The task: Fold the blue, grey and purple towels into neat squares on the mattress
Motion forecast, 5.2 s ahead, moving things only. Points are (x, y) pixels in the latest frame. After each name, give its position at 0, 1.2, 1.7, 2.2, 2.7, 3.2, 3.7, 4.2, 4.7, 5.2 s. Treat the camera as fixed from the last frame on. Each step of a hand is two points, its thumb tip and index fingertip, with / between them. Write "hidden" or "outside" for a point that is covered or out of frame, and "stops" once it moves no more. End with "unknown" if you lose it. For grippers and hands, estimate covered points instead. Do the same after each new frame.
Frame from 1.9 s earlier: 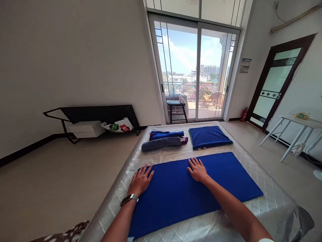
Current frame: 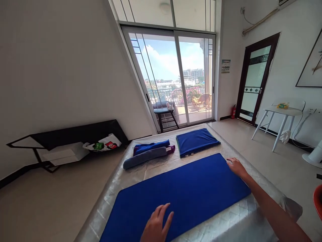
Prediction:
blue towel with white tag: (176, 196) (156, 209) (150, 215) (151, 214) (133, 201) (148, 201) (163, 188) (208, 187) (186, 203) (185, 202)
right hand: (226, 161)/(225, 158) (172, 151)/(171, 152) (120, 190)/(116, 193) (119, 185)/(116, 187) (148, 151)/(147, 150) (180, 143)/(181, 141) (206, 155)/(206, 150) (199, 133)/(199, 132) (176, 193)/(172, 197) (225, 220)/(221, 218)

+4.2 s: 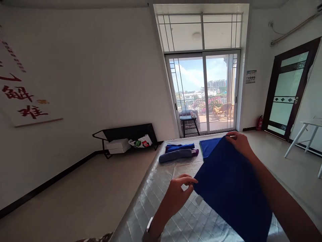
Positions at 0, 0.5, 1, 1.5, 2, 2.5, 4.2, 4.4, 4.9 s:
blue towel with white tag: (233, 187) (208, 205) (208, 203) (208, 194) (201, 208) (196, 164) (202, 200) stops
left hand: (191, 185)/(199, 184) (174, 229)/(179, 230) unknown
right hand: (225, 137)/(224, 137) (201, 189)/(198, 192) (250, 229)/(245, 227) (249, 200)/(246, 195) (240, 168)/(239, 168) (229, 160)/(227, 159) (214, 173)/(213, 166) stops

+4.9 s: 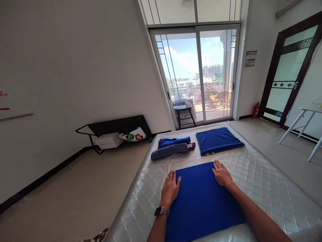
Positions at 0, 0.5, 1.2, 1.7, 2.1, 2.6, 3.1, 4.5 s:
left hand: (179, 177)/(173, 171) (178, 178)/(173, 172) (195, 179)/(190, 170) (181, 182)/(173, 175) (181, 181)/(173, 175) (181, 181)/(173, 174) (192, 173)/(187, 168) unknown

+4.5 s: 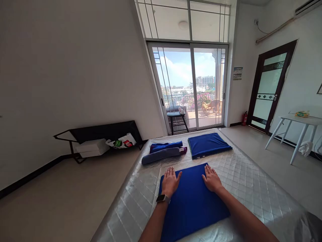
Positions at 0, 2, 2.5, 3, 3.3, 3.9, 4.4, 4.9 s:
right hand: (202, 173)/(205, 165) (202, 169)/(203, 162) (203, 170)/(204, 162) (207, 185)/(207, 175) (206, 185)/(207, 174) (208, 195)/(209, 182) (207, 201)/(209, 187) (210, 204)/(212, 190)

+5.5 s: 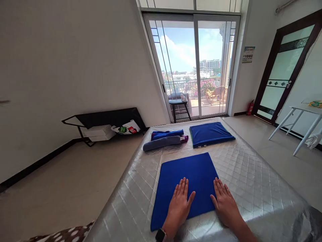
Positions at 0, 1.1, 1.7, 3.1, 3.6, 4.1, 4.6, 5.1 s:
left hand: (192, 194)/(187, 181) (201, 179)/(198, 168) (166, 176)/(161, 170) (198, 166)/(196, 159) (172, 167)/(167, 162) (169, 167)/(163, 163) (168, 166)/(162, 162) (204, 172)/(200, 163)
right hand: (210, 194)/(212, 180) (204, 171)/(207, 162) (204, 171)/(207, 162) (201, 160)/(203, 153) (201, 160)/(203, 153) (202, 160)/(204, 153) (203, 165)/(204, 157) (203, 165)/(204, 157)

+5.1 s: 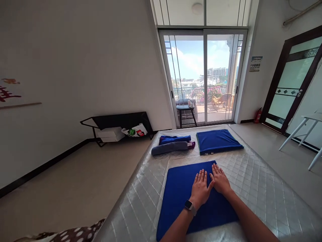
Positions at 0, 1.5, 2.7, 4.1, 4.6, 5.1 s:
blue towel with white tag: (195, 198) (195, 198) (195, 198) (196, 197) (200, 189) (220, 185)
left hand: (211, 181)/(207, 171) (215, 194)/(211, 181) (209, 204)/(204, 190) unknown
right hand: (210, 173)/(211, 165) (214, 186)/(213, 175) (216, 199)/(217, 185) (234, 214)/(231, 222) (241, 196)/(233, 194) (267, 164)/(258, 160)

